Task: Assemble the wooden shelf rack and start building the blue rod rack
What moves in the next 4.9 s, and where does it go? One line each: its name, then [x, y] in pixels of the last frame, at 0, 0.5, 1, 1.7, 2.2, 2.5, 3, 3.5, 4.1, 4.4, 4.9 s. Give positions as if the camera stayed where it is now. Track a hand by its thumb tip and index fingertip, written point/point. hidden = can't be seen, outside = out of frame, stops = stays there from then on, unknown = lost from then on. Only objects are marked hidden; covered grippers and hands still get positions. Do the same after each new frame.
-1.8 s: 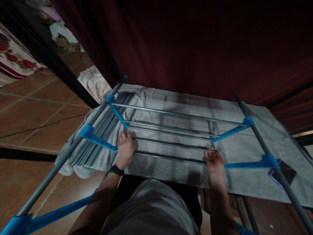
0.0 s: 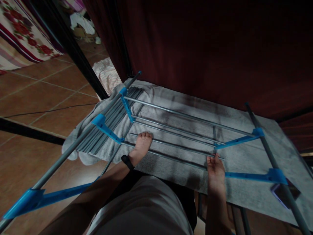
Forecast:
gray metal rod: [174, 145] [173, 145] [171, 143] stops

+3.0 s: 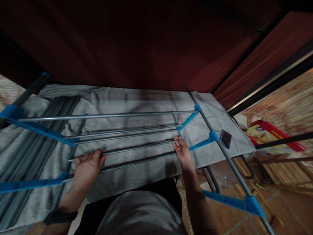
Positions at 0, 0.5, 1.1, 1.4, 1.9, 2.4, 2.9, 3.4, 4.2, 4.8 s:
left hand: [105, 157]/[102, 152] [106, 157]/[104, 154] [109, 158]/[106, 155] [110, 159]/[107, 155] [109, 158]/[106, 157] [109, 158]/[108, 157] [110, 159]/[105, 156] [108, 160]/[105, 156] [104, 159]/[101, 155] [99, 162]/[104, 158]

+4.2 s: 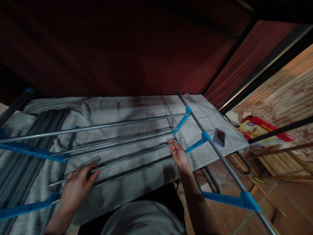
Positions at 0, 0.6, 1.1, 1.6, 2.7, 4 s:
gray metal rod: [126, 157] [125, 156] [125, 157] [125, 160] [126, 157] [132, 157]
left hand: [98, 172]/[95, 168] [93, 176]/[99, 171] unknown
right hand: [174, 143]/[176, 143] [175, 142]/[177, 142] [179, 140]/[177, 141] [181, 141]/[178, 142] [179, 142]/[177, 142] [177, 145]/[177, 143]

